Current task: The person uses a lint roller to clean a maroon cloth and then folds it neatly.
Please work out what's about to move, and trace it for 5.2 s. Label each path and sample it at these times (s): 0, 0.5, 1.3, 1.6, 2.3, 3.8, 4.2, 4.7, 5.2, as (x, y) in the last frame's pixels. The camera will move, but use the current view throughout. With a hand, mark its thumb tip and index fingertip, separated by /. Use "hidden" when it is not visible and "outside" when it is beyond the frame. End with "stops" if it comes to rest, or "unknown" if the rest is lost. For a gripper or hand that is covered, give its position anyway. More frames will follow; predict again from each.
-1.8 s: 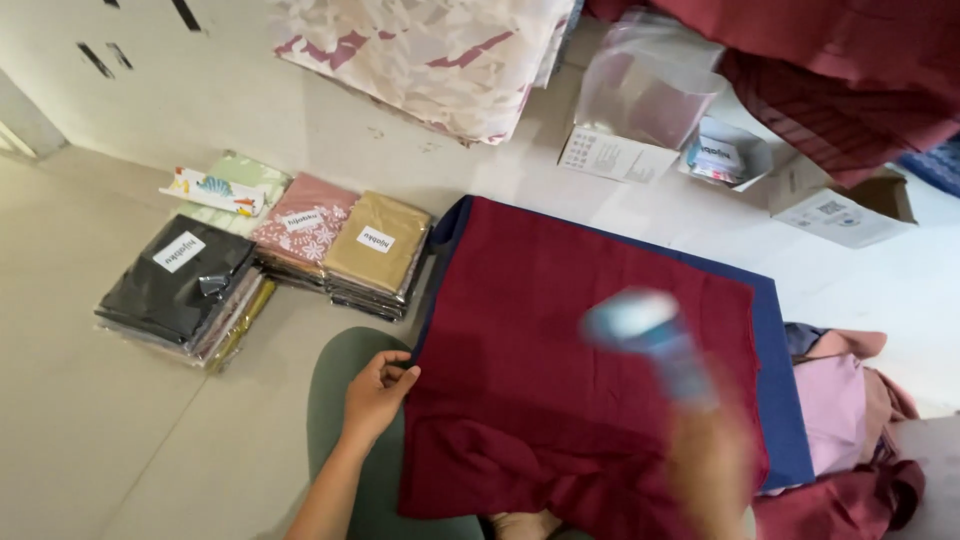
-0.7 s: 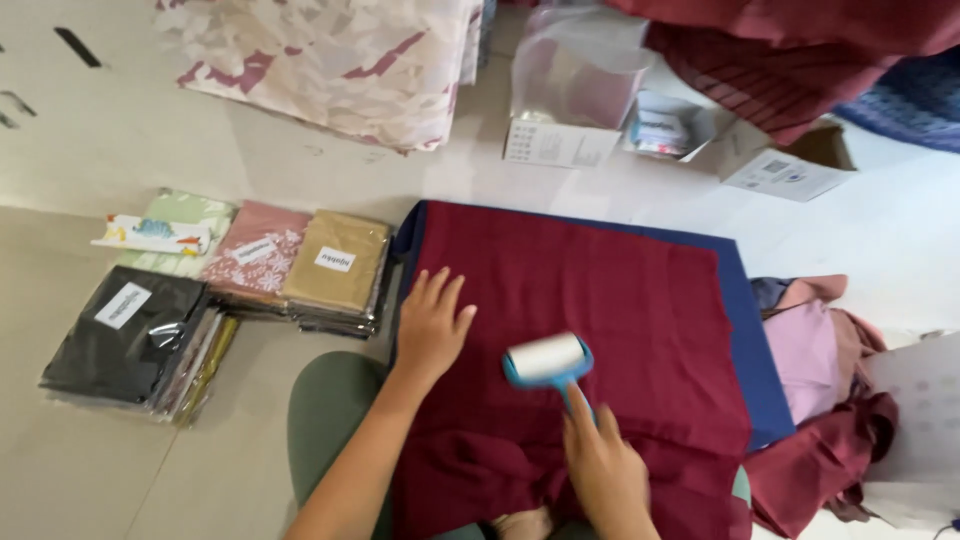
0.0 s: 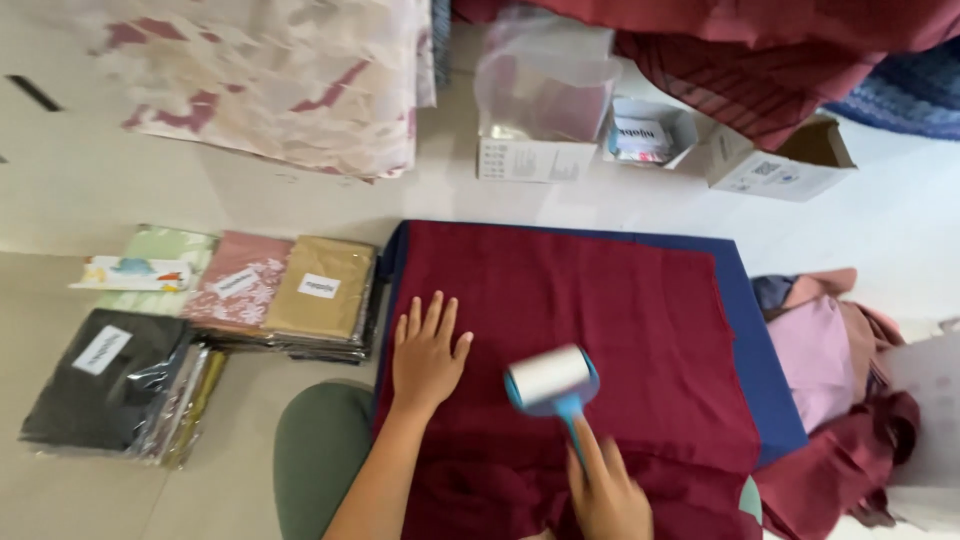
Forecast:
blue lint roller: (559, 395) (563, 269) (653, 366) (617, 246) (699, 343) (571, 380) (783, 430) (849, 147) (828, 168)
left hand: (469, 335)/(453, 299) (472, 338)/(455, 300) (472, 338)/(456, 303) (469, 337)/(452, 305) (472, 336)/(454, 300) (433, 363)/(427, 328) (437, 365)/(427, 327) (439, 363)/(428, 325) (365, 383)/(367, 374)
right hand: (572, 448)/(576, 415) (565, 309)/(578, 282) (661, 419)/(674, 385) (625, 287)/(630, 256) (701, 396)/(718, 360) (611, 407)/(592, 379) (848, 464)/(808, 428) (860, 201)/(885, 159) (783, 398)/(774, 406)

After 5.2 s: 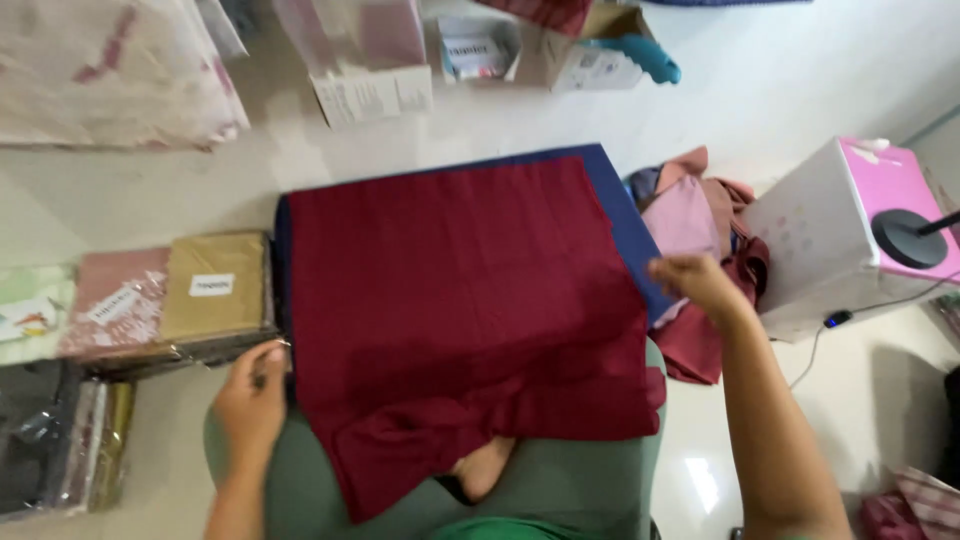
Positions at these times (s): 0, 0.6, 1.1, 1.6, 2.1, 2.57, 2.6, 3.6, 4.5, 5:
blue lint roller: (630, 50) (630, 50) (630, 50) (630, 50) (630, 50) (630, 50) (630, 50) (630, 50) (390, 254) (374, 243)
maroon cloth: (468, 307) (479, 302) (484, 318) (497, 284) (470, 248) (463, 258) stops
left hand: (275, 354)/(277, 347) (329, 409)/(315, 435) (306, 419)/(307, 430) (242, 204)/(245, 211) (300, 178)/(296, 185) (309, 185)/(296, 186) (305, 183)/(290, 183) (322, 314)/(310, 301) (342, 303)/(308, 285) (340, 304)/(307, 285)
right hand: (655, 262)/(650, 270) (631, 327)/(657, 326) (653, 328)/(656, 328) (681, 156)/(682, 162) (599, 134)/(603, 145) (586, 149)/(596, 152) (590, 149)/(600, 152) (677, 88)/(697, 79) (412, 281)/(404, 254) (396, 274)/(390, 248)

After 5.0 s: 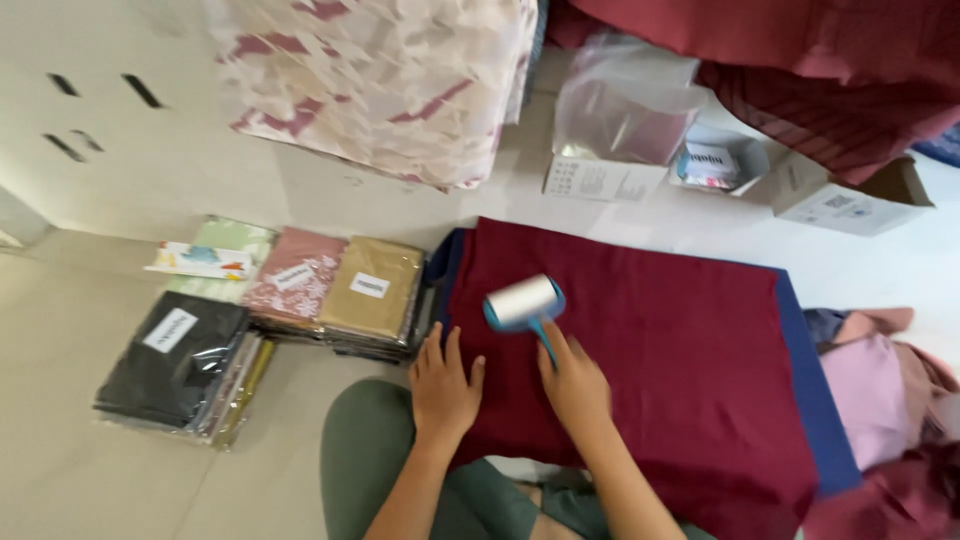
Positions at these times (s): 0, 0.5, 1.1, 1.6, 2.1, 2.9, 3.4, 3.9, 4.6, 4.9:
blue lint roller: (530, 314) (591, 331) (629, 432) (634, 277) (688, 466) (705, 322) (767, 430) (752, 298) (624, 399) (513, 386)
left hand: (479, 360)/(455, 331) (486, 362)/(460, 331) (485, 361)/(459, 330) (487, 361)/(460, 330) (485, 363)/(459, 331) (483, 362)/(458, 329) (487, 365)/(460, 333) (487, 360)/(458, 329) (468, 344)/(471, 322) (466, 359)/(470, 331)
right hand: (541, 351)/(544, 324) (596, 371)/(607, 342) (636, 479)/(648, 444) (634, 311)/(649, 287) (694, 516)/(713, 482) (707, 361)/(722, 335) (768, 474)/(794, 447) (756, 332)/(771, 311) (668, 443)/(656, 411) (553, 399)/(534, 383)

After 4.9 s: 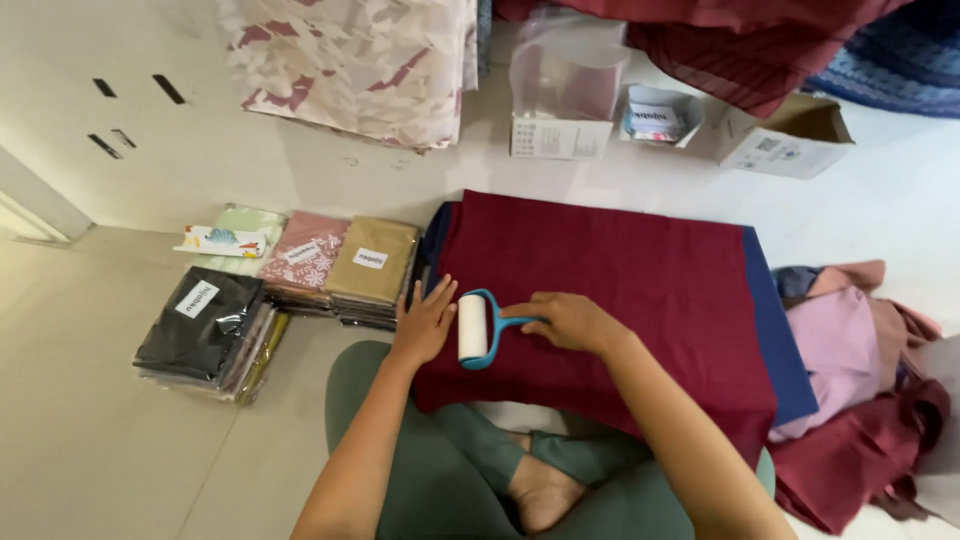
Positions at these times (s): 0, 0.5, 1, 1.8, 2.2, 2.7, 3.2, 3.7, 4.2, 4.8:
blue lint roller: (494, 327) (742, 361) (833, 265) (833, 150) stops
maroon cloth: (600, 310) (600, 310) (600, 310) (600, 310) (591, 313) (589, 324) (592, 325) (603, 285) (612, 256) (593, 296)
left hand: (451, 306)/(456, 284) (456, 307)/(457, 282) (461, 305)/(455, 275) (428, 350)/(386, 334) (432, 383)/(427, 382) (415, 395)/(408, 370) (408, 394)/(407, 378) (426, 296)/(445, 275) (428, 268)/(441, 234) (431, 338)/(440, 307)
right hand: (523, 328)/(507, 316) (782, 376)/(758, 350) (877, 306)/(875, 266) (838, 294)/(816, 309) (761, 425)/(755, 433) (733, 458)/(742, 463) (742, 472)/(759, 479) (805, 346)/(807, 332) (826, 308)/(832, 282) (759, 380)/(763, 349)

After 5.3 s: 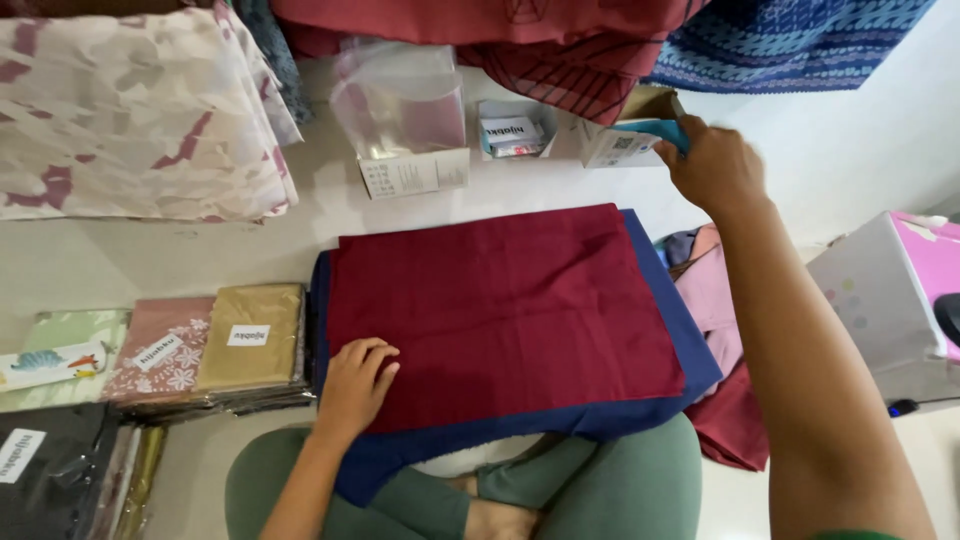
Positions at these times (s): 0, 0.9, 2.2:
blue lint roller: (660, 131) (429, 356) (594, 360)
left hand: (396, 364)/(397, 353) (375, 353)/(382, 334) (381, 356)/(387, 330)
right hand: (662, 145)/(690, 115) (468, 358)/(444, 340) (638, 366)/(606, 344)

